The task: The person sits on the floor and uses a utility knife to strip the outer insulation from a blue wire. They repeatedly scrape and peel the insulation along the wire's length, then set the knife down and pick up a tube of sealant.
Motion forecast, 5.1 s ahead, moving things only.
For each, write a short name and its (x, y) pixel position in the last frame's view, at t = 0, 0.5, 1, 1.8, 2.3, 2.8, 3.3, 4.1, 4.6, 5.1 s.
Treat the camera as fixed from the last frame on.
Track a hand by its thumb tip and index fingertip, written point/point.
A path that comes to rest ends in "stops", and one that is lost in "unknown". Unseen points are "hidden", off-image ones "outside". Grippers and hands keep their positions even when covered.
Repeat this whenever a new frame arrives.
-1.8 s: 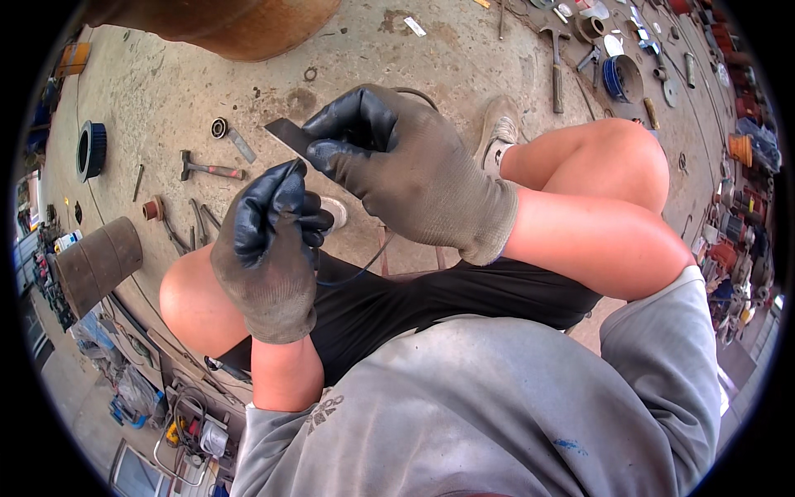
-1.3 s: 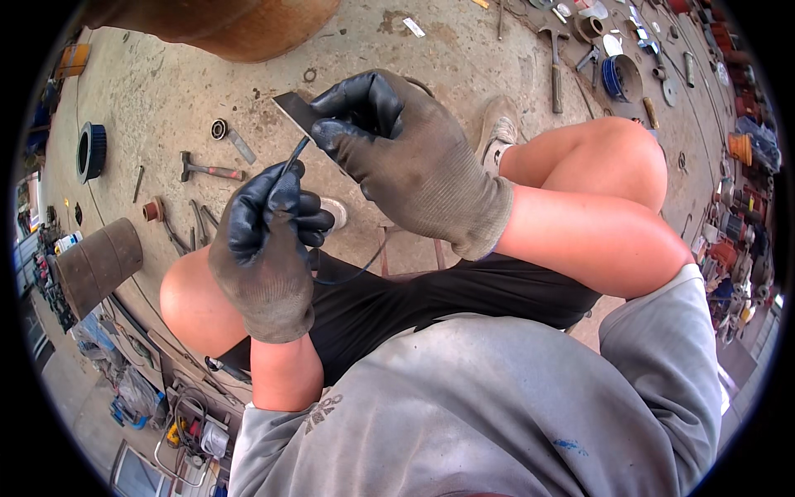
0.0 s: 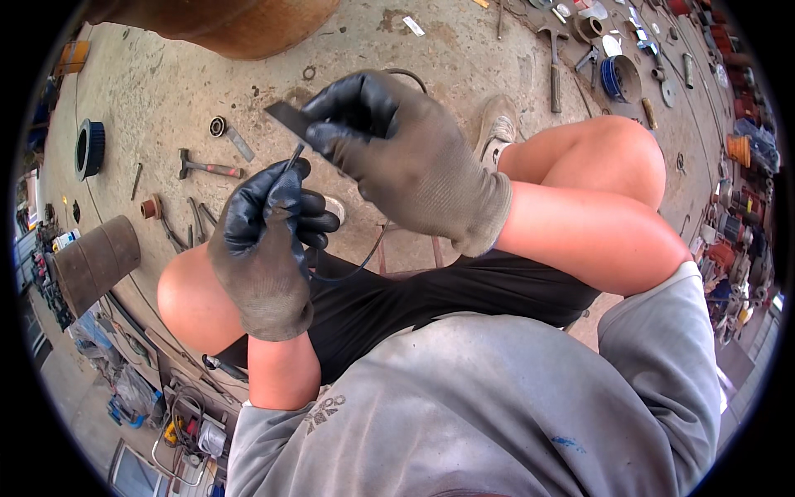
flat utility knife blade: (294, 121) (292, 120) (294, 118) (288, 134) (301, 71) (292, 46) (284, 22) (293, 44) (299, 58) (338, 96)
blue and black wire loop: (296, 157) (296, 156) (296, 153) (366, 260) (311, 131) (341, 85) (283, 113) (322, 79) (290, 128) (318, 135)
left hand: (287, 182)/(292, 167) (286, 183)/(290, 164) (287, 180)/(291, 165) (291, 178)/(292, 162) (297, 173)/(312, 162) (306, 188)/(305, 167) (267, 179)/(287, 151) (310, 184)/(299, 161) (269, 169)/(291, 161) (292, 168)/(314, 155)
right hand: (315, 143)/(321, 126) (318, 138)/(325, 118) (321, 135)/(326, 115) (314, 141)/(321, 125) (323, 70)/(319, 67) outside (323, 42)/(305, 23) outside (315, 56)/(315, 67) (358, 110)/(361, 102)

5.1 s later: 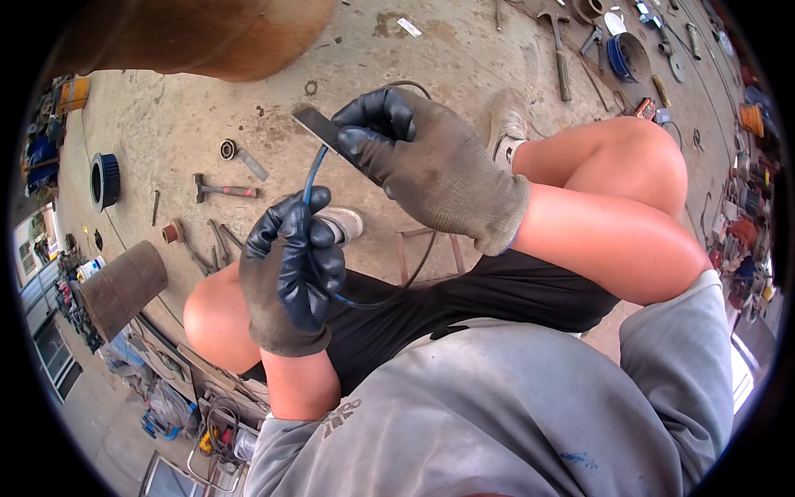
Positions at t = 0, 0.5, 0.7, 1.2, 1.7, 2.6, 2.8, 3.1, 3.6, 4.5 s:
flat utility knife blade: (325, 130) (331, 137) (333, 139) (322, 152) (326, 132) (318, 138) (315, 138) (312, 138) (305, 139) (300, 143)
blue and black wire loop: (313, 171) (320, 177) (322, 180) (322, 188) (323, 179) (319, 186) (317, 186) (315, 187) (312, 189) (309, 193)
left hand: (292, 206)/(314, 189) (305, 219)/(323, 183) (304, 219)/(320, 184) (309, 219)/(322, 187) (301, 215)/(324, 181) (304, 221)/(324, 184) (304, 223)/(320, 182) (295, 227)/(319, 176) (292, 234)/(317, 178) (290, 236)/(311, 178)
right hand: (346, 145)/(351, 132) (358, 152)/(350, 138) (357, 150)/(350, 137) (350, 158)/(342, 144) (353, 149)/(347, 137) (342, 151)/(338, 142) (339, 150)/(335, 142) (336, 149)/(333, 141) (330, 152)/(325, 140) (327, 158)/(328, 136)

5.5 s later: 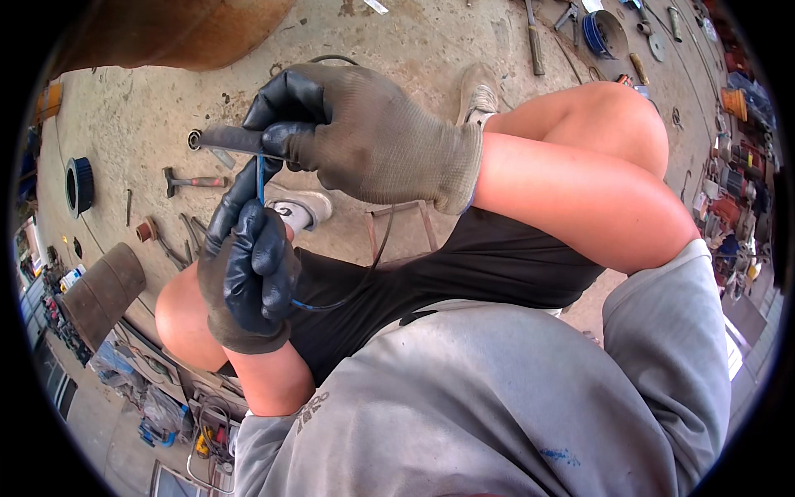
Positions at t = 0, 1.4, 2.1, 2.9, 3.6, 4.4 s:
flat utility knife blade: (238, 139) (235, 158) (257, 135) (246, 180) (240, 158) (250, 112)
blue and black wire loop: (261, 179) (261, 182) (246, 169) (251, 149) (244, 180) (239, 165)
left hand: (242, 210)/(260, 162) (248, 220)/(258, 162) (225, 206)/(248, 158) (230, 211)/(240, 199) (225, 211)/(243, 180) (219, 228)/(233, 191)
right hand: (278, 143)/(269, 125) (272, 160)/(265, 139) (290, 154)/(286, 135) (286, 187)/(281, 168) (286, 174)/(278, 152) (282, 138)/(283, 125)

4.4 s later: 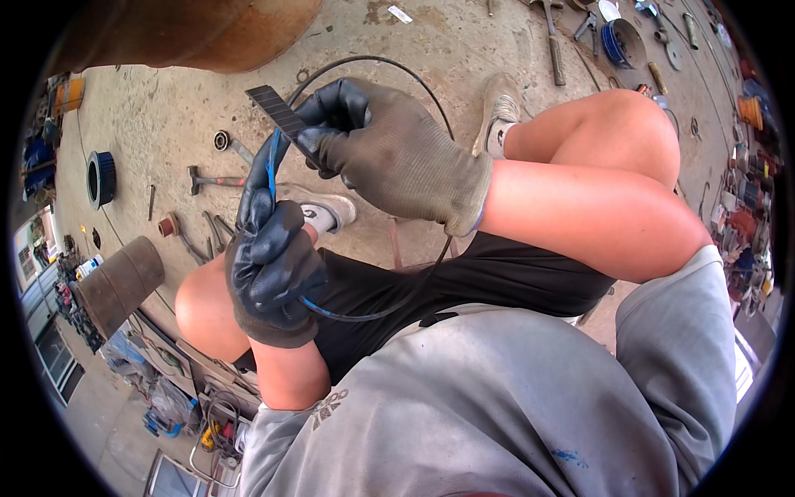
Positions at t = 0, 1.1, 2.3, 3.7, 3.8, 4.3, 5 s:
flat utility knife blade: (282, 116) (269, 129) (270, 124) (262, 155) (265, 140) (263, 148) (270, 157)
blue and black wire loop: (272, 164) (268, 170) (270, 170) (273, 186) (274, 179) (276, 183) (280, 182)
left hand: (250, 222)/(266, 188) (253, 222)/(274, 161) (254, 221)/(277, 175) (270, 231)/(272, 165) (263, 221)/(275, 160) (267, 217)/(278, 159) (267, 212)/(278, 169)
right hand: (312, 141)/(313, 129) (301, 151)/(302, 137) (302, 143)/(302, 128) (306, 164)/(300, 139) (309, 151)/(303, 132) (308, 156)/(306, 137) (303, 170)/(302, 150)

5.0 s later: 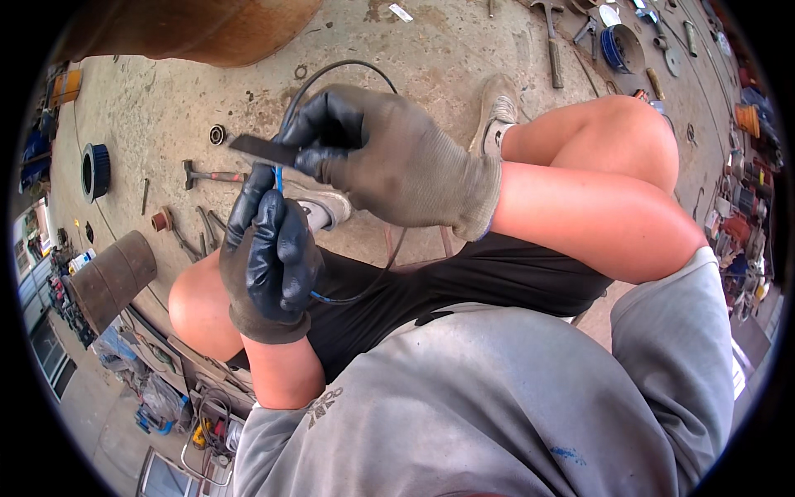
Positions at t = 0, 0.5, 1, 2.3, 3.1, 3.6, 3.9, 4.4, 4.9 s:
flat utility knife blade: (270, 152) (268, 139) (267, 153) (256, 159) (263, 65) (246, 7) (165, 76) (252, 255) (258, 242)
blue and black wire loop: (278, 178) (278, 173) (279, 179) (270, 132) (271, 160) (262, 139) (194, 210) (244, 270) (270, 198)
left hand: (264, 208)/(276, 164) (260, 204)/(276, 165) (260, 206)/(274, 171) (255, 207)/(258, 222) (247, 221)/(274, 178) (261, 195)/(236, 191) (217, 257)/(210, 247) (253, 303)/(251, 296) (268, 263)/(257, 257)
right hand: (302, 165)/(302, 145) (308, 162)/(304, 139) (309, 173)/(304, 150) (296, 173)/(292, 154) (287, 88)/(282, 86) (280, 29)/(278, 21) (205, 108)/(210, 81) (283, 271)/(275, 241) (296, 253)/(291, 232)

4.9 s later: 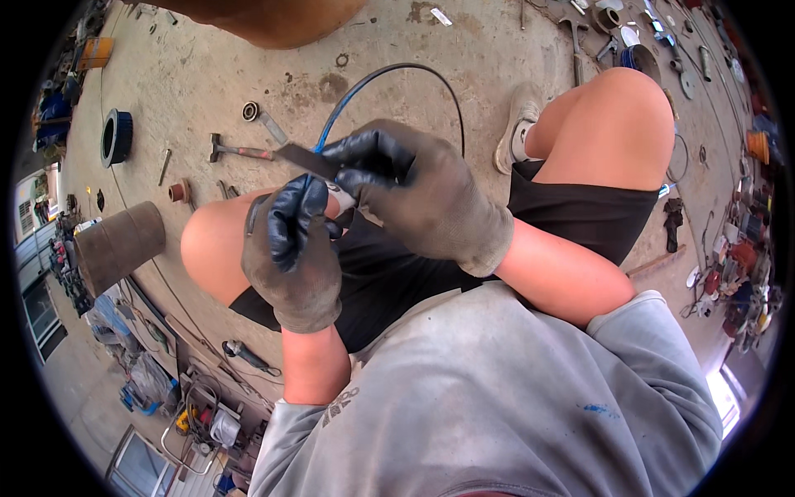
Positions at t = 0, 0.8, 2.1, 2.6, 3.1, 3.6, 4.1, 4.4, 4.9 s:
flat utility knife blade: (312, 162) (325, 145) (342, 124) (343, 131) (334, 146) (330, 151) (327, 158) (328, 154) (341, 135)
blue and black wire loop: (327, 130) (336, 124) (336, 153) (338, 159) (349, 128) (345, 127) (345, 133) (344, 131) (336, 157)
left hand: (310, 196)/(300, 189) (322, 190)/(311, 181) (325, 185)/(316, 178) (329, 193)/(320, 183) (326, 188)/(317, 180) (327, 188)/(319, 180) stops
right hand: (350, 178)/(348, 158) (361, 158)/(365, 145) (371, 152)/(368, 139) (375, 156)/(374, 142) (366, 170)/(369, 152) (364, 167)/(366, 151) (364, 168)/(369, 155) (367, 166)/(371, 152) (369, 166)/(373, 146)

